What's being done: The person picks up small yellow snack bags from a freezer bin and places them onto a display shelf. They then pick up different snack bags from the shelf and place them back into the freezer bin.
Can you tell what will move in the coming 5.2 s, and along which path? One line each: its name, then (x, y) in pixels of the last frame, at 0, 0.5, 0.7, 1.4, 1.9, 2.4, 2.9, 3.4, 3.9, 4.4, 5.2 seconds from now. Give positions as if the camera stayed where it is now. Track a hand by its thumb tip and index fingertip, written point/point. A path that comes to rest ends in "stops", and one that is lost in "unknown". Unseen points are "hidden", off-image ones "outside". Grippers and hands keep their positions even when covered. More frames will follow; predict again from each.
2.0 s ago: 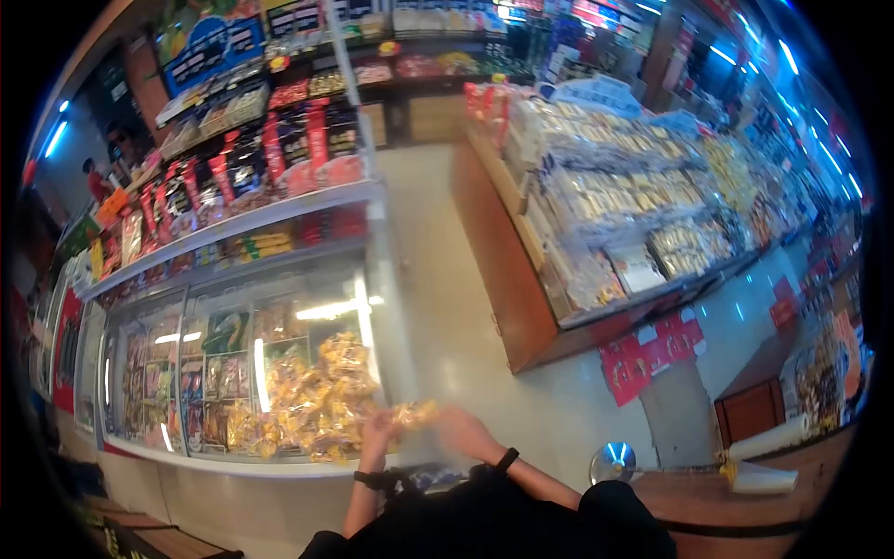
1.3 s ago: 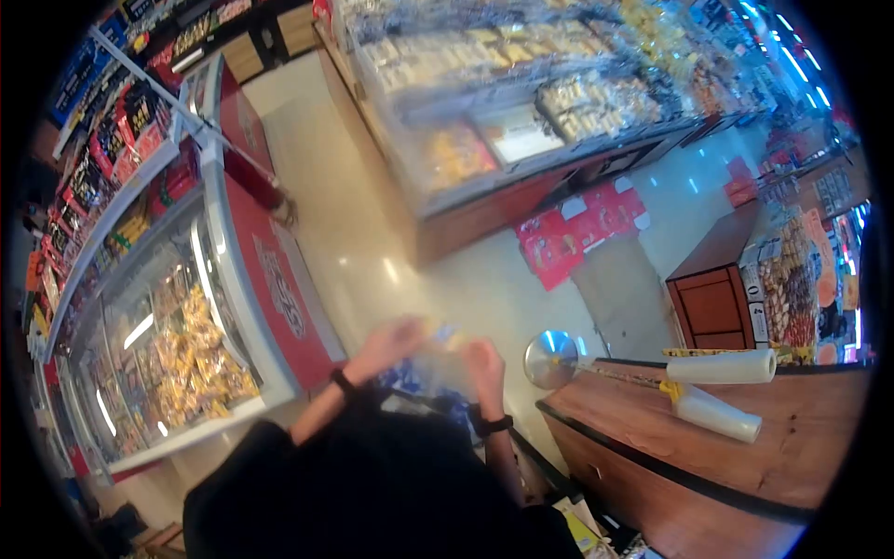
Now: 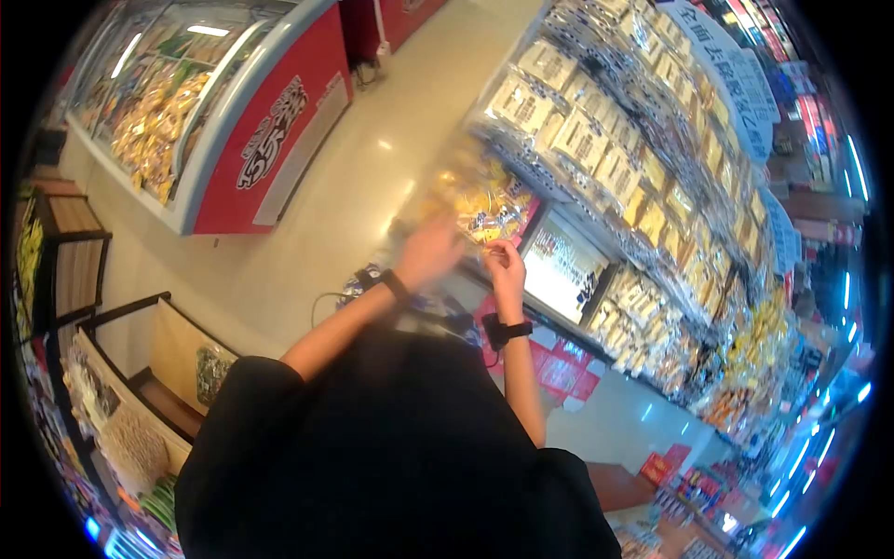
small yellow snack bag: hidden hidden hidden hidden hidden hidden hidden (136, 181) (153, 216) (174, 258) (341, 347)
left hand: (460, 241)/(455, 209) (467, 233)/(470, 201) (466, 220)/(471, 190) (314, 288)/(314, 275) (231, 297)/(237, 290) (168, 236)/(171, 231) (135, 170)/(136, 159) (131, 171)/(135, 164) (140, 220)/(144, 200) (161, 260)/(165, 251) (334, 343)/(355, 325)
right hand: (487, 256)/(489, 245) (478, 240)/(476, 215) (480, 230)/(477, 206) (377, 276)/(373, 270) (245, 272)/(243, 268) (189, 211)/(188, 211) (153, 181)/(160, 166) (138, 190)/(147, 183) (163, 228)/(170, 223) (185, 262)/(187, 263) (337, 360)/(343, 351)

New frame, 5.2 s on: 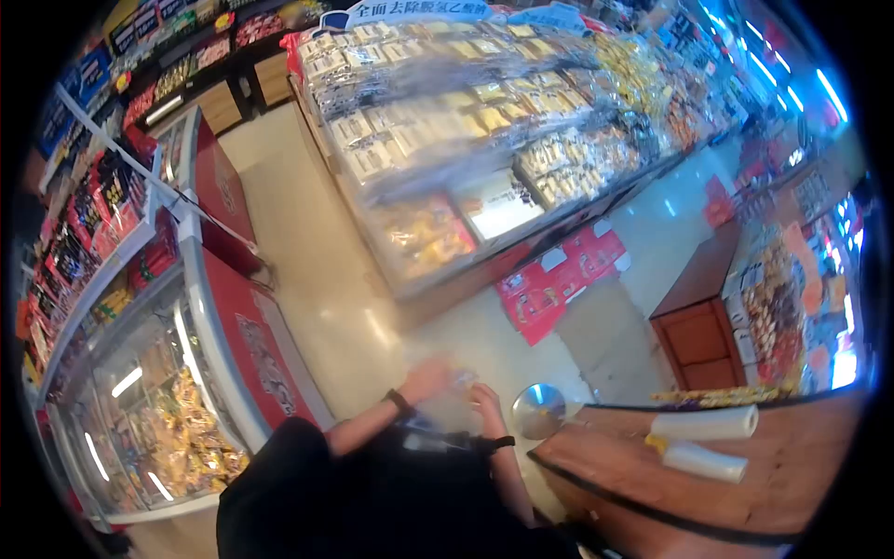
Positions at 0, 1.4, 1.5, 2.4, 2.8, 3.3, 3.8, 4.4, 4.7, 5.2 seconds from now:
small yellow snack bag: (462, 380) (424, 253) (425, 254) hidden hidden hidden hidden hidden hidden hidden
small yellow snack bag: hidden hidden hidden hidden hidden hidden hidden (204, 441) (222, 455) (298, 439)
left hand: (456, 376)/(452, 354) (435, 269)/(405, 251) (436, 269)/(411, 249) (410, 352)/(401, 342) (375, 456)/(364, 450) (313, 475)/(309, 471) (217, 460)/(212, 454) (196, 450)/(197, 450) (217, 473)/(215, 470) (290, 465)/(282, 447)
right hand: (472, 393)/(468, 387) (440, 257)/(430, 247) (442, 257)/(431, 246) (406, 342)/(400, 343) (348, 432)/(346, 430) (281, 444)/(281, 444) (224, 428)/(219, 423) (220, 443)/(219, 436) (239, 452)/(239, 448) (335, 424)/(334, 419)

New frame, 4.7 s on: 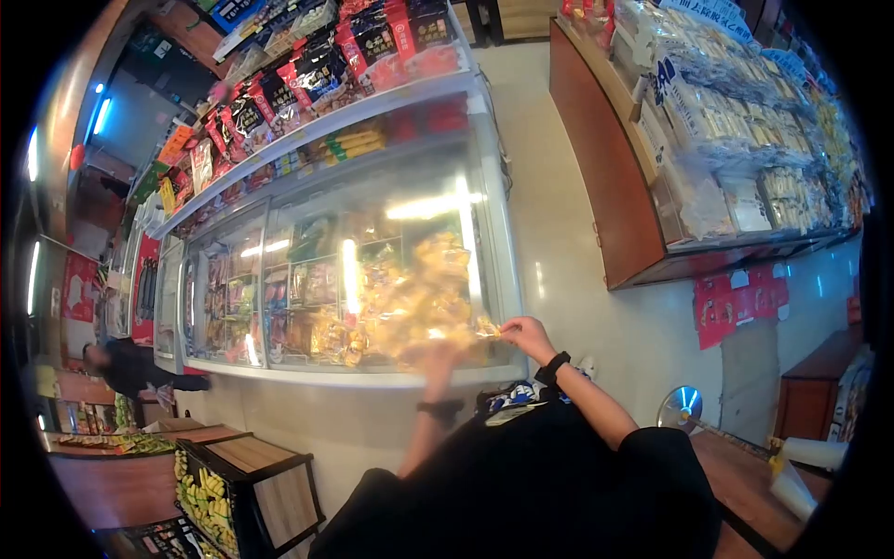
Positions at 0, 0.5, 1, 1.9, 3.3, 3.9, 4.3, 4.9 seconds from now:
small yellow snack bag: (476, 331) (588, 336) (693, 323) (733, 215) hidden hidden hidden hidden
left hand: (457, 350)/(455, 346) (582, 358)/(583, 337) (684, 332)/(692, 312) (734, 216)/(728, 204) (710, 366)/(710, 373) (690, 383)/(691, 384) (675, 406)/(678, 406) (618, 419)/(621, 416)
right hand: (504, 333)/(503, 329) (618, 334)/(618, 329) (705, 335)/(702, 335) (743, 228)/(740, 225) (742, 217)/(738, 216) (702, 253)/(697, 255) (682, 299)/(677, 304) (587, 330)/(585, 335)

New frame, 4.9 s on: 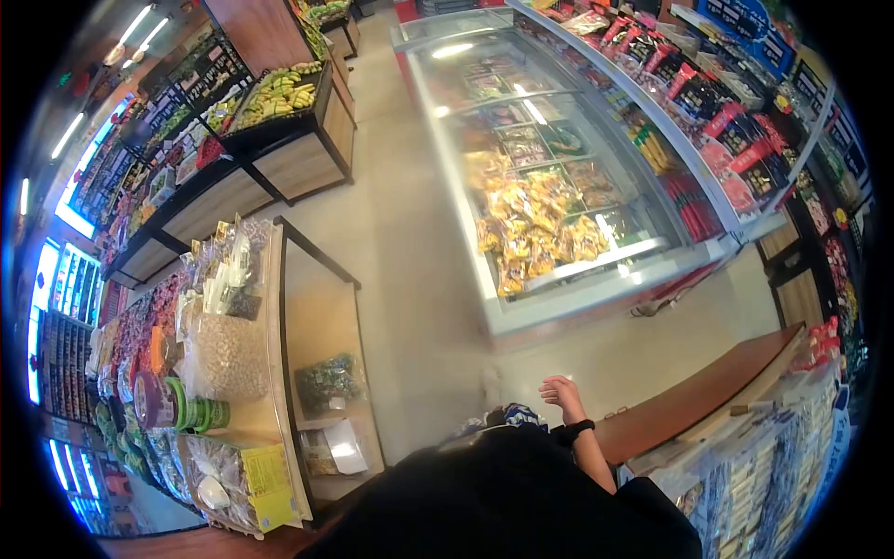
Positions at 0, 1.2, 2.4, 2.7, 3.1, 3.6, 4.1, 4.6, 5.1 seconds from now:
small yellow snack bag: hidden (540, 211) (510, 374) (505, 469) (535, 515) (619, 543) (660, 550) hidden hidden
left hand: (460, 437)/(461, 441) (446, 233)/(447, 240) (513, 344)/(517, 352) (511, 444)/(513, 450) (548, 502)/(545, 507) (628, 531)/(626, 534) (657, 550)/(660, 543) (650, 540)/(651, 533) (624, 531)/(623, 524)
right hand: (552, 381)/(546, 382) (534, 222)/(539, 217) (507, 397)/(509, 393) (490, 486)/(495, 484) (511, 520)/(517, 524) (597, 556)/(602, 556) outside outside outside

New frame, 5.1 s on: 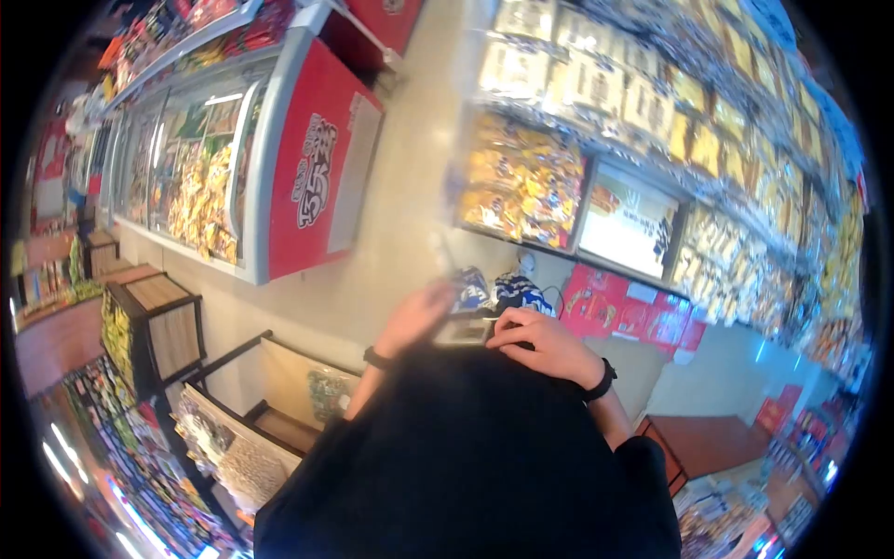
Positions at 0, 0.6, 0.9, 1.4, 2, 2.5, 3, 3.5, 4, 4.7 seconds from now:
small yellow snack bag: hidden hidden hidden hidden (209, 185) (216, 249) (296, 329) (388, 374) (495, 349) (549, 245)
left hand: (449, 301)/(453, 289) (312, 350)/(311, 338) (278, 334)/(274, 316) (220, 290)/(222, 279) (195, 187)/(199, 179) (212, 252)/(214, 248) (278, 321)/(283, 312) (364, 359)/(374, 356) (476, 328)/(486, 324) (531, 251)/(533, 250)
right hand: (507, 350)/(495, 343) (334, 304)/(336, 302) (290, 286)/(290, 283) (212, 233)/(212, 235) (218, 202)/(222, 180) (221, 258)/(224, 246) (305, 347)/(306, 336) (394, 395)/(403, 388) (491, 375)/(507, 365) (564, 267)/(569, 252)

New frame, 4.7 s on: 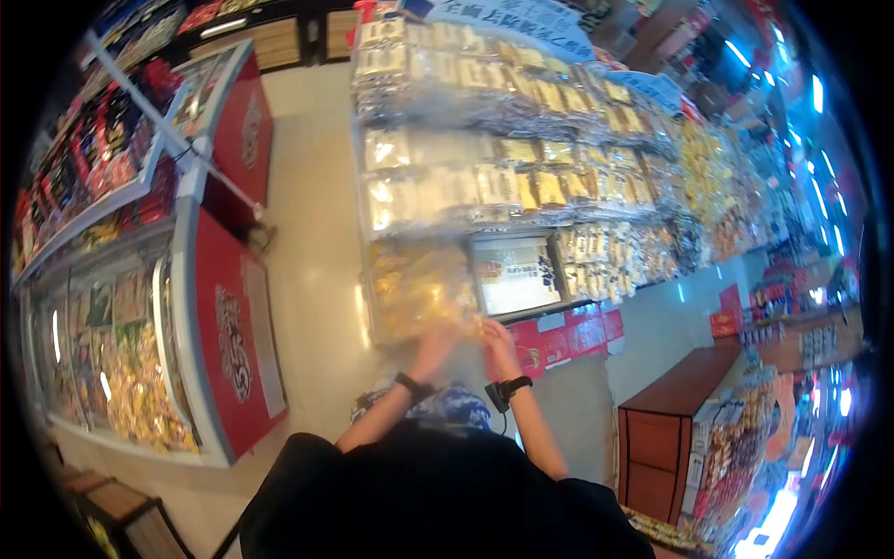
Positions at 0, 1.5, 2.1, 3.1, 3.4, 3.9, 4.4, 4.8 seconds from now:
small yellow snack bag: hidden hidden hidden hidden hidden (147, 445) (140, 450) (163, 456)
left hand: (458, 333)/(459, 332) (441, 386)/(437, 375) (326, 492)/(325, 483) (182, 466)/(183, 459) (150, 460)/(149, 455) (134, 445)/(129, 435) (132, 451)/(132, 443) (164, 457)/(169, 453)
right hand: (485, 333)/(482, 320) (454, 362)/(445, 349) (336, 454)/(334, 453) (191, 432)/(192, 434) (176, 441)/(176, 441) (153, 453)/(146, 432) (150, 458)/(145, 448) (166, 471)/(163, 466)

